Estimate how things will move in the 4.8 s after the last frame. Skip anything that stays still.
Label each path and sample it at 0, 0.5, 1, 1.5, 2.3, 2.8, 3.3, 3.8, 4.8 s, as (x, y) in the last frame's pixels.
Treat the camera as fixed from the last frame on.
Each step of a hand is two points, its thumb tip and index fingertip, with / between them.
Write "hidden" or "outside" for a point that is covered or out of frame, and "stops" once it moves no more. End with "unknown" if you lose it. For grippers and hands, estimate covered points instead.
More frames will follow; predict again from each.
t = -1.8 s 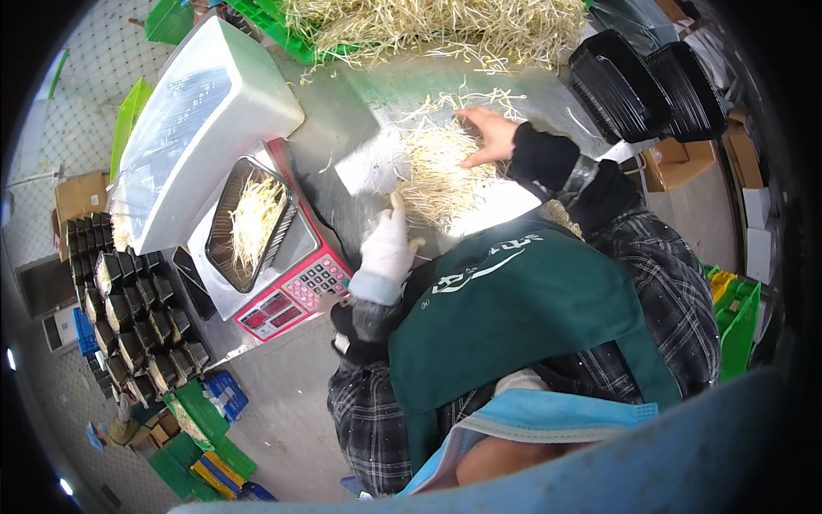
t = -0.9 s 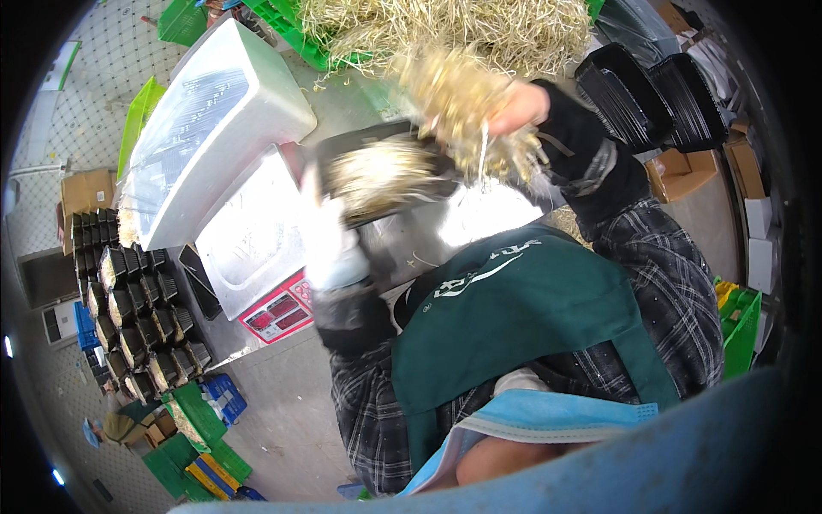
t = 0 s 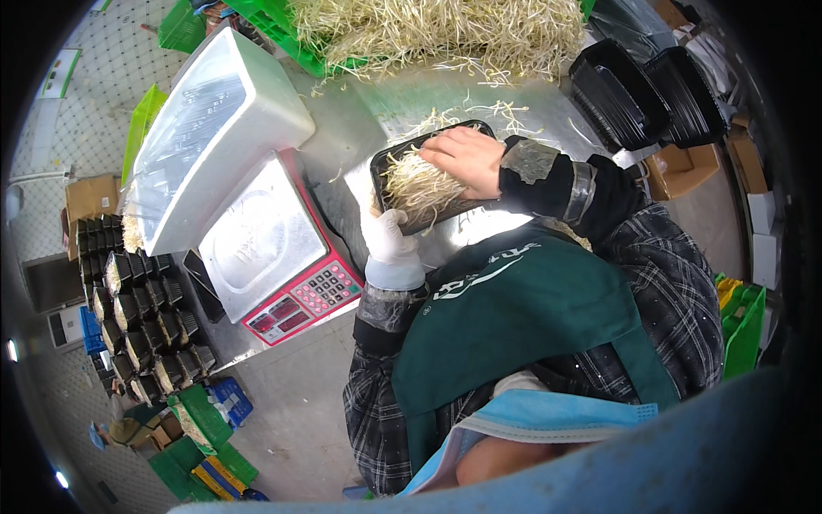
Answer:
black plastic tray with bean sprouts: (433, 176) (436, 179) (440, 180) (277, 235) stops
small clump of loose bean sprouts: hidden hidden hidden (446, 142) (445, 151) (460, 147) (474, 155) (474, 147) (474, 147)
left hand: (405, 216)/(391, 169) (409, 214)/(393, 167) (409, 215)/(392, 168) (261, 294)/(245, 282) (408, 167)/(363, 143) (453, 178)/(432, 141) (451, 193)/(434, 152) (437, 264)/(395, 203) (463, 203)/(425, 152)
right hand: (462, 193)/(422, 153) (457, 207)/(424, 156) (445, 154)/(442, 145) (485, 180)/(486, 139) (433, 127)/(424, 100) (532, 176)/(543, 131) (475, 136)/(474, 133) (525, 152)/(529, 153) (576, 209)/(573, 180)

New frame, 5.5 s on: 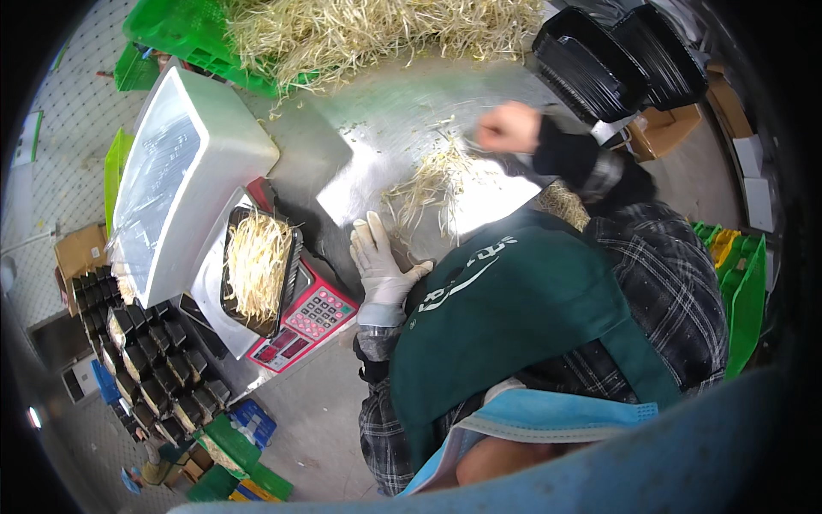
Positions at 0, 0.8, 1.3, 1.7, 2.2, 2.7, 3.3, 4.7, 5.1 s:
small clump of loose bean sprouts: (434, 184) (439, 185) (444, 188) (439, 183) (619, 31) (583, 54) stops
left hand: (427, 265)/(372, 216) (439, 204)/(408, 160) (418, 242)/(396, 201) (457, 207)/(446, 191) (451, 236)/(403, 187) (491, 192)/(477, 143) (433, 137)/(432, 125) (376, 187)/(360, 168) (373, 191)/(359, 172)
right hand: (484, 144)/(493, 143) (465, 195)/(438, 155) (489, 182)/(468, 137) (452, 192)/(436, 181) (626, 30)/(626, 11) (553, 131)/(548, 109) (440, 213)/(445, 205) outside outside

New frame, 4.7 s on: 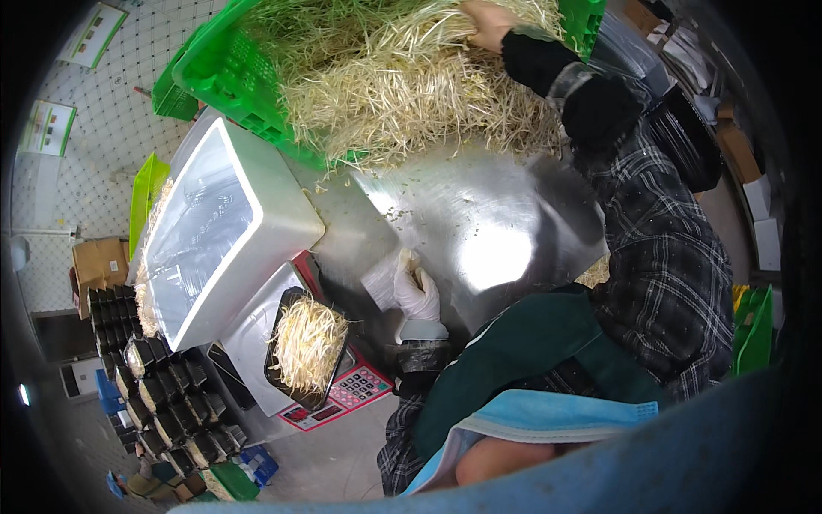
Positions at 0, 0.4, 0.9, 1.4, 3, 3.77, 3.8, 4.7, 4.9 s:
large bunch of bean sprouts: (439, 31) (428, 44) (441, 84) (441, 216) (448, 227) (453, 224) (452, 225) (454, 236) (454, 223)
left hand: (418, 271)/(405, 252) (415, 274)/(403, 256) (404, 275)/(390, 260) (409, 299)/(386, 285) (406, 279)/(399, 265) (418, 279)/(395, 254) (423, 281)/(397, 255) (400, 304)/(381, 288) (427, 279)/(407, 260)
right hand: (465, 49)/(456, 31) (465, 45)/(461, 20) (487, 81)/(439, 50) (478, 195)/(456, 169) (492, 218)/(484, 199) (487, 220)/(481, 211) (490, 227)/(485, 221) (562, 251)/(561, 246) (547, 239)/(539, 222)

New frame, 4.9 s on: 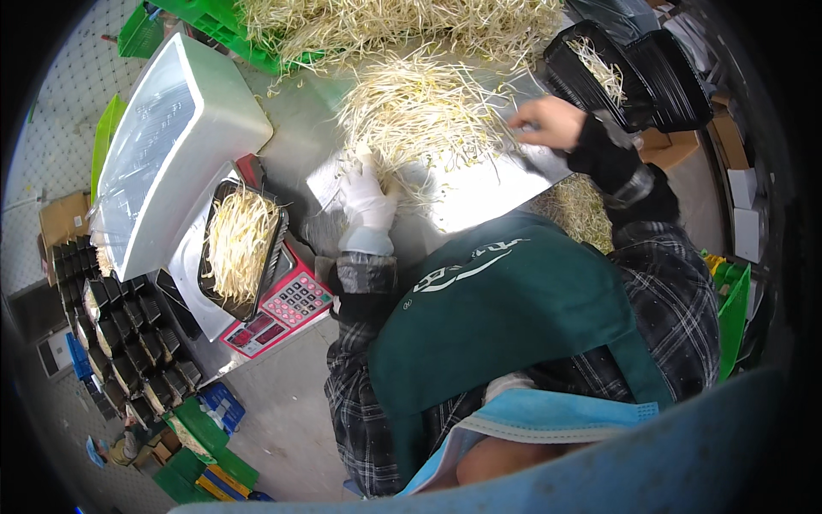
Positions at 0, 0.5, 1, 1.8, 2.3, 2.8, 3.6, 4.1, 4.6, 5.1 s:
large bunch of bean sprouts: (419, 120) (409, 125) (416, 122) (422, 136) (428, 133) (422, 135) (417, 141) (423, 140) (415, 144) (424, 146)
left hand: (385, 177)/(364, 155) (409, 210)/(415, 177) (425, 147)/(415, 113) (426, 216)/(424, 184) (440, 222)/(446, 208) (449, 203)/(439, 163) (395, 213)/(411, 183) (440, 195)/(432, 181) (435, 188)/(434, 180) (422, 201)/(428, 188)
right hand: (521, 140)/(513, 124) (427, 113)/(410, 96) (462, 133)/(444, 107) (484, 180)/(471, 160) (485, 128)/(473, 120) (459, 127)/(460, 121) (425, 79)/(403, 64) (420, 131)/(422, 130) (390, 121)/(394, 115) (446, 136)/(442, 135)

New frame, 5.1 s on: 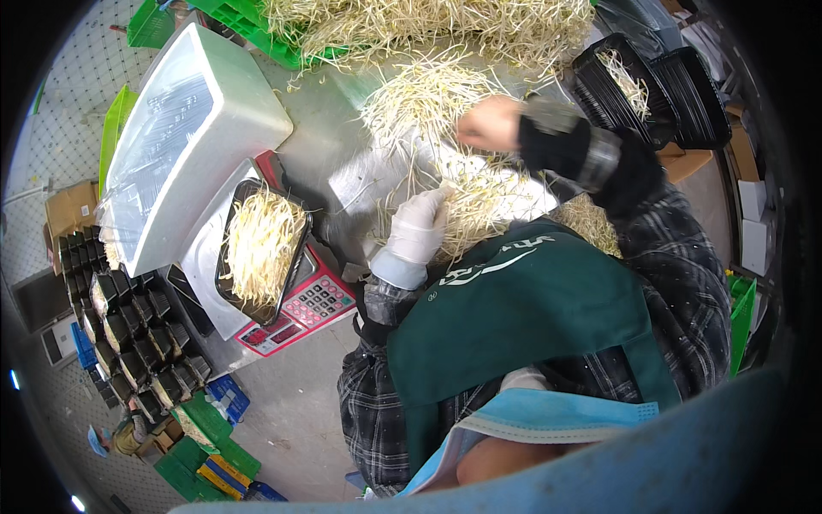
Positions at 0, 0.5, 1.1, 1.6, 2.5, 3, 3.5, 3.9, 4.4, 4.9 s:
left hand: (444, 208)/(450, 194) (448, 221)/(449, 200) (452, 222)/(457, 208) (444, 214)/(450, 196) (398, 181)/(390, 163) (421, 227)/(434, 188) (399, 115)/(387, 98) (402, 181)/(402, 147) (412, 193)/(427, 160) (407, 215)/(422, 196)
right hand: (469, 142)/(464, 140) (495, 122)/(492, 117) (436, 160)/(438, 152) (436, 117)/(435, 113) (476, 150)/(467, 138) (501, 200)/(490, 189) (452, 89)/(436, 74) (499, 119)/(486, 88) (465, 142)/(452, 122) (438, 174)/(432, 168)

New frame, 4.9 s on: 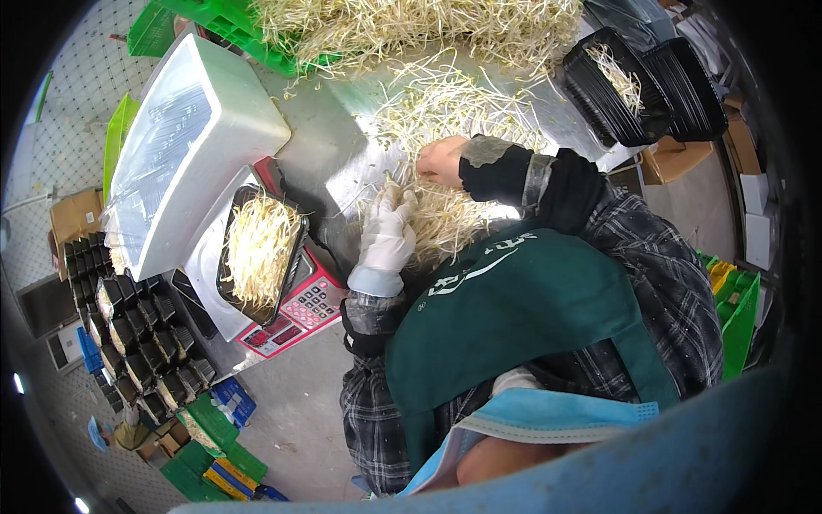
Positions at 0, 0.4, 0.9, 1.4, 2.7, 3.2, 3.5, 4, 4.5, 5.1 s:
large bunch of bean sprouts: (450, 164) (448, 168) (463, 167) (456, 167) (462, 165) (448, 154) (433, 151) (442, 142) (429, 144) (430, 146)
left hand: (401, 218)/(416, 200) (385, 186)/(391, 153) (426, 228)/(404, 179) (422, 220)/(396, 179) (425, 252)/(394, 195) (400, 217)/(356, 175) (420, 212)/(388, 168) (385, 193)/(374, 172) (405, 183)/(386, 154) (384, 180)/(361, 155)
right hand: (431, 177)/(425, 171) (538, 184)/(526, 169) (487, 99)/(479, 93) (496, 117)/(486, 106) (563, 185)/(559, 162) (494, 123)/(491, 83) (471, 201)/(453, 153) (492, 116)/(492, 109) (483, 136)/(464, 105) (492, 138)/(483, 96)

